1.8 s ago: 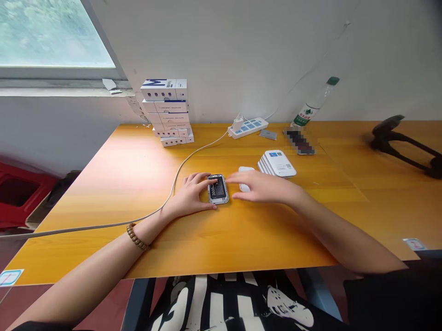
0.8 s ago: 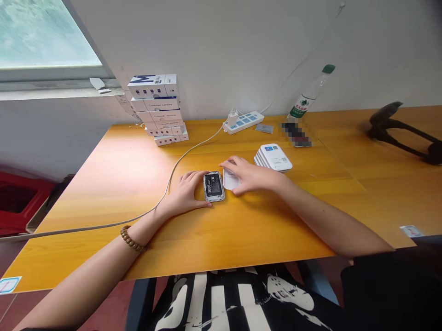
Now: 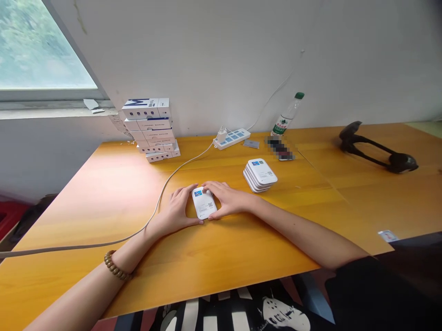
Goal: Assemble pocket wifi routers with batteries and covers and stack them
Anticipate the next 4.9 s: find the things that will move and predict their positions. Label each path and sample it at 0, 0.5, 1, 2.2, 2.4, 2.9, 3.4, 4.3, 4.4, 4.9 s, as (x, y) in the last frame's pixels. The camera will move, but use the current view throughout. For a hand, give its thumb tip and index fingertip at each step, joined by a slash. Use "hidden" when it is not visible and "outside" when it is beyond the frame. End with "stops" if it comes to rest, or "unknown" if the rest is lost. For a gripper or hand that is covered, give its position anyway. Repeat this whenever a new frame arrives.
white pocket wifi router body: (204, 205) (206, 209) (206, 211) (200, 196) (198, 194) (220, 183) (260, 170) (260, 172) (254, 172) (214, 180)
white router back cover: (204, 202) (205, 206) (206, 209) (199, 194) (198, 192) (220, 181) (260, 167) (260, 169) (254, 169) (214, 177)
stack of white pocket routers: (259, 178) (259, 178) (259, 178) (259, 178) (259, 178) (259, 178) (259, 178) (258, 180) (251, 180) (213, 188)
left hand: (203, 223)/(198, 187) (200, 221)/(202, 192) (204, 220)/(200, 189) (202, 207)/(204, 216) (199, 203)/(198, 215) (209, 221)/(208, 224) (203, 216)/(202, 223) (202, 215)/(201, 222) (202, 213)/(202, 220) (184, 164)/(195, 166)
right hand: (210, 223)/(201, 196) (204, 214)/(199, 191) (203, 196)/(207, 200) (198, 212)/(201, 213) (199, 199)/(198, 192) (215, 190)/(216, 170) (252, 170)/(263, 170) (255, 163)/(252, 169) (249, 164)/(247, 170) (205, 178)/(210, 182)

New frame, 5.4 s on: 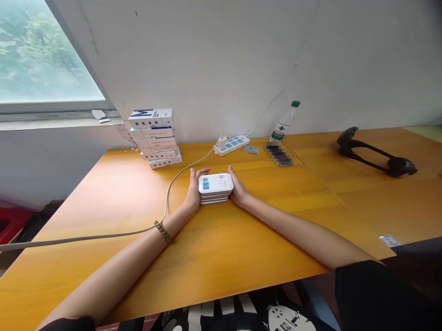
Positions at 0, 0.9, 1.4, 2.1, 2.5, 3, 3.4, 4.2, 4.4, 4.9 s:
left hand: (192, 166)/(210, 170) (186, 169)/(200, 175) (187, 170)/(200, 175) stops

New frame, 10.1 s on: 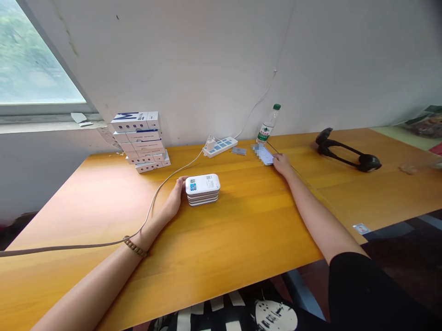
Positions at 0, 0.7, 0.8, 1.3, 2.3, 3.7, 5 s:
white pocket wifi router body: (202, 187) (202, 187) (202, 187) (202, 187) (203, 187) (203, 183) (201, 174)
white router back cover: (202, 184) (202, 184) (202, 184) (202, 184) (203, 184) (203, 180) (200, 171)
stack of white pocket routers: (203, 198) (203, 198) (203, 198) (203, 198) (203, 197) (205, 196) (201, 185)
left hand: (180, 177)/(193, 180) (180, 177)/(193, 180) (180, 178)/(193, 180) (180, 178)/(192, 180) (180, 180)/(188, 179) (189, 170)/(197, 165) (200, 198)/(189, 179)
right hand: (270, 156)/(270, 153) (273, 159)/(272, 152) (272, 160)/(271, 152) (271, 158)/(269, 152) (235, 166)/(233, 165) (208, 169)/(196, 173) (202, 184)/(190, 166)

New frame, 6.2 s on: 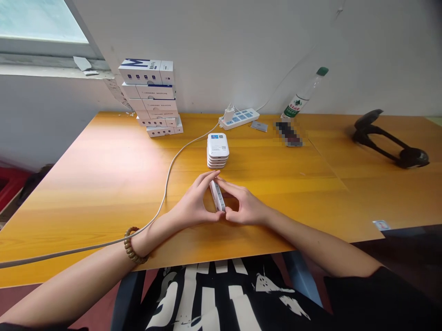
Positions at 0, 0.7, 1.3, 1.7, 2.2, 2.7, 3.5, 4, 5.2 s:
white pocket wifi router body: (217, 196) (218, 196) (222, 197) (225, 201) (226, 204) (214, 189) (203, 191) (203, 190) (200, 189)
white router back cover: (220, 195) (228, 189) (235, 180) (236, 180) (237, 180) (239, 180) (235, 181) (244, 182) (246, 187)
left hand: (222, 212)/(221, 172) (220, 211)/(224, 177) (212, 215)/(222, 181) (222, 221)/(225, 180) (221, 226)/(225, 179) (211, 209)/(214, 171) (207, 209)/(212, 178) (211, 208)/(214, 182) (209, 206)/(213, 178)
right hand: (226, 210)/(210, 177) (233, 194)/(216, 177) (230, 181)/(229, 183) (226, 185)/(221, 187) (230, 184)/(226, 190) (219, 211)/(215, 211) (227, 180)/(223, 178) (232, 185)/(228, 175) (239, 202)/(235, 176)

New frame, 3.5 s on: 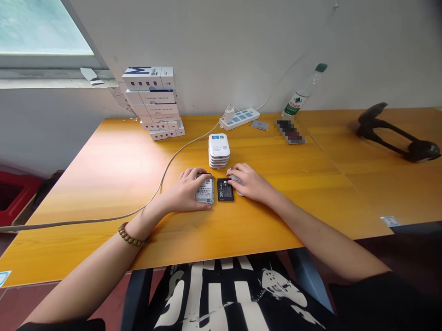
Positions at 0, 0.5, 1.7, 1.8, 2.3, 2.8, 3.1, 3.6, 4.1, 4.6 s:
white router back cover: (237, 180) (245, 181) (247, 185) stops
white pocket wifi router: (219, 145) (219, 145) (219, 145) (219, 145) (218, 146) (216, 163) (219, 192) (220, 195) (220, 195) (223, 197)
left hand: (210, 208)/(214, 178) (214, 207)/(216, 182) (211, 206)/(215, 178) (210, 206)/(214, 178) (213, 207)/(214, 175) (212, 191)/(203, 155) (225, 208)/(220, 171) (226, 213)/(223, 174) (224, 213)/(222, 180) (225, 219)/(225, 188)
right hand: (229, 180)/(224, 178) (234, 184)/(230, 175) (242, 201)/(237, 175) (240, 197)/(236, 173) (223, 163)/(212, 138) (217, 188)/(207, 149) (221, 215)/(215, 180) (228, 212)/(216, 173) (225, 217)/(216, 173) (222, 200)/(217, 177)

